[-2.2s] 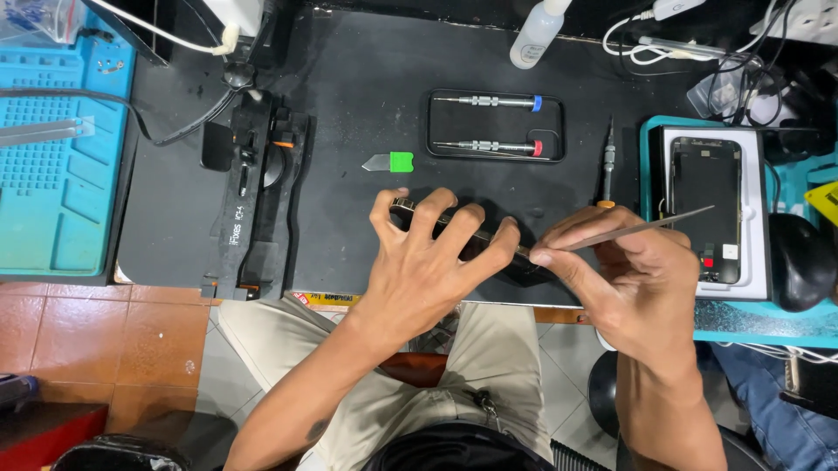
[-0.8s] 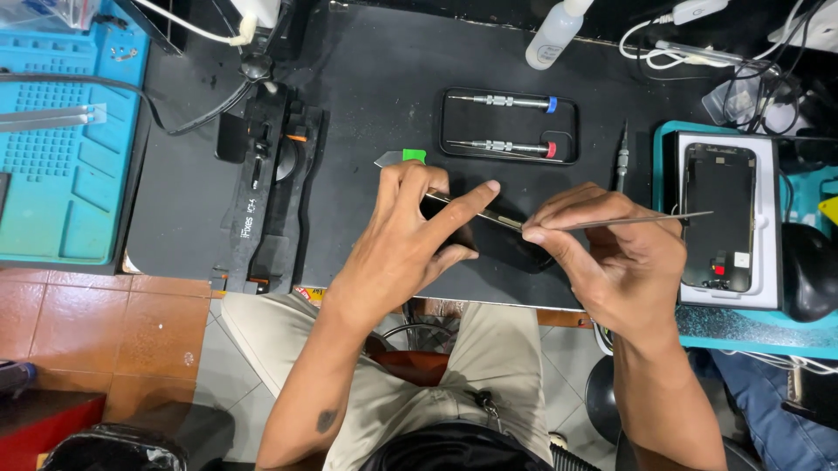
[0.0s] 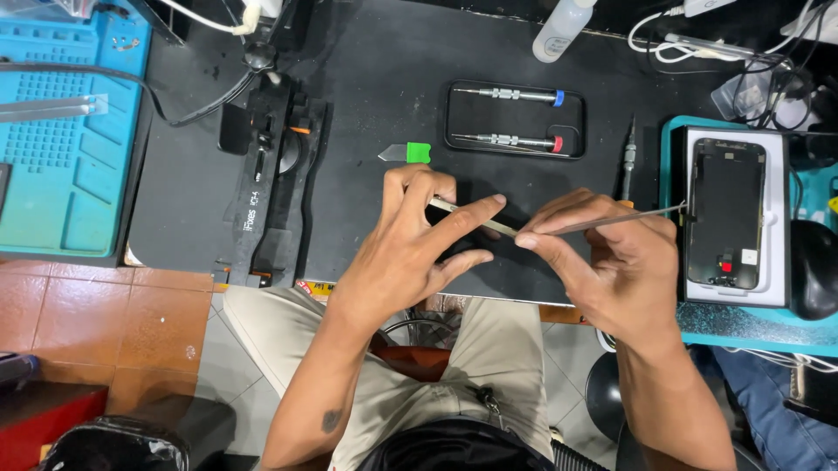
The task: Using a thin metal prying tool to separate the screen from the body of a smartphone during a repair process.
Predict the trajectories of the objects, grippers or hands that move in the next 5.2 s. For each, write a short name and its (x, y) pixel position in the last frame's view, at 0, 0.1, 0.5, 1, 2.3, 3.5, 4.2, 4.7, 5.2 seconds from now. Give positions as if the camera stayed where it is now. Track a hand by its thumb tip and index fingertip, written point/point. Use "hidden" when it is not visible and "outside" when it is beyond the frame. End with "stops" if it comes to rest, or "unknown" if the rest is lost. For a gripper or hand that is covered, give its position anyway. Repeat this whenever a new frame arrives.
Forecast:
thin metal prying tool: (602, 222) (598, 220) (656, 228) (666, 256) (604, 223) (592, 230) (590, 235) (598, 238) (594, 252)
right hand: (518, 239)/(525, 237) (517, 239)/(521, 237) (559, 239)/(568, 238) (583, 262)/(588, 260) (525, 239)/(533, 237) (511, 238)/(524, 238) (511, 248)/(520, 244) (518, 245)/(523, 249) (514, 249)/(526, 250)

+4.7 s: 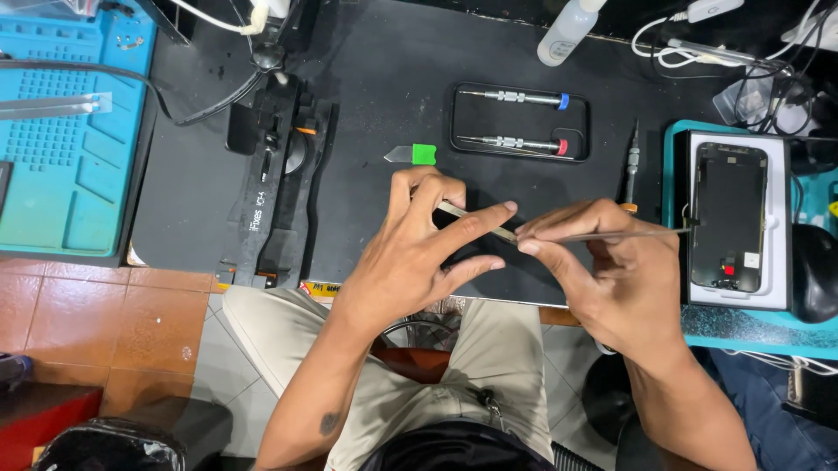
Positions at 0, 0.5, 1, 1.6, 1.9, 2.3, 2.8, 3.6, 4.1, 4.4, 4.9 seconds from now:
gold-edged smartphone: (499, 234) (498, 234) (496, 234) (494, 233) (491, 237) (490, 239) (484, 242) (469, 238) (464, 234) (487, 234) (490, 233)
thin metal prying tool: (605, 235) (602, 249) (596, 240) (583, 254) (586, 236) (584, 230) (577, 218) (544, 197) (538, 191) (616, 210) (618, 234)
left hand: (503, 261)/(510, 206) (502, 263)/(509, 208) (503, 263)/(510, 208) (504, 263)/(510, 207) (502, 261)/(507, 212) (502, 262)/(507, 209) (503, 262)/(504, 205) (496, 264)/(475, 180) (489, 261)/(464, 174) (490, 262)/(468, 181) (493, 259)/(473, 185)
right hand: (525, 242)/(529, 246) (521, 246)/(532, 247) (514, 248)/(529, 243) (514, 242)/(527, 242) (507, 240)/(517, 237) (504, 236)/(512, 236) (498, 233)/(504, 230) (465, 217)/(472, 211) (461, 207)/(467, 206) (523, 231)/(532, 228) (535, 245)/(544, 245)

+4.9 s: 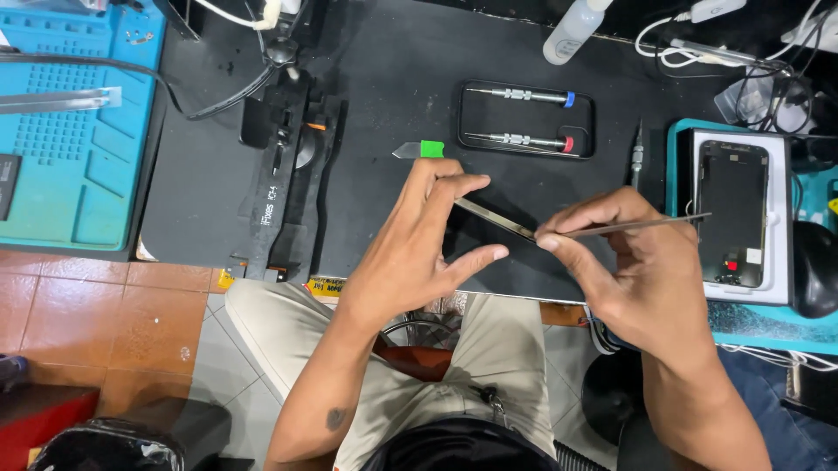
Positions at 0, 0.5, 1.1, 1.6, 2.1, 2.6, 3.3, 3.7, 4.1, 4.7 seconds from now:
gold-edged smartphone: (500, 226) (495, 227) (481, 224) (474, 229) (470, 231) (495, 235) (512, 227) (520, 228) (580, 219) (541, 217)
thin metal prying tool: (626, 226) (597, 182) (566, 174) (543, 166) (529, 170) (568, 162) (621, 217) stops
left hand: (503, 252)/(483, 180) (500, 253)/(479, 182) (497, 254)/(477, 183) (494, 255)/(469, 190) (492, 255)/(470, 182) (477, 218)/(466, 196) (492, 207)/(481, 187) (507, 178)/(490, 155) (579, 308)/(596, 146) (547, 279)/(554, 143)
right hand: (545, 238)/(553, 238) (522, 222)/(536, 218) (490, 209)/(500, 210) (465, 199)/(473, 196) (451, 196)/(462, 193) (495, 180)/(498, 185) (522, 299)/(533, 258) (515, 270)/(541, 214) (542, 301)/(585, 207) (528, 296)/(561, 189)

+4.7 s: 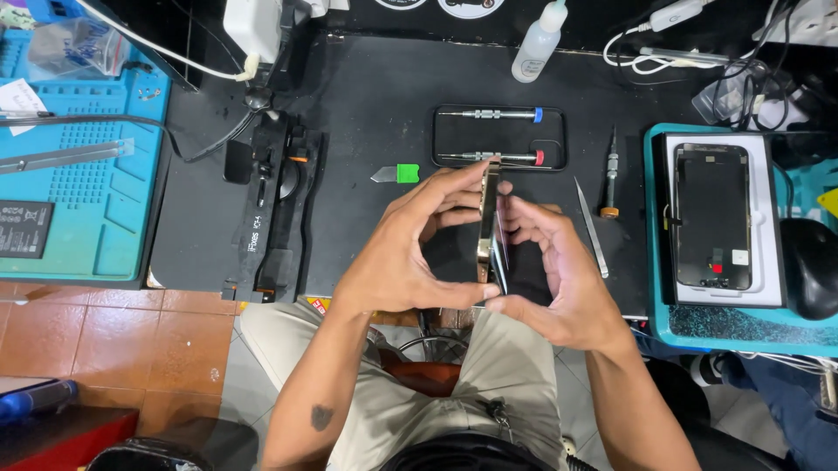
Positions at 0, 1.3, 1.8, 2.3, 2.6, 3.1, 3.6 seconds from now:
left hand: (496, 290)/(489, 163) (477, 307)/(476, 189) (487, 302)/(477, 186) (490, 299)/(476, 184) (487, 296)/(469, 175) stops
right hand: (491, 307)/(517, 202) (483, 310)/(515, 214) (482, 300)/(516, 214) (485, 299)/(516, 218) (494, 306)/(523, 213) (483, 302)/(508, 207) (484, 291)/(511, 209)

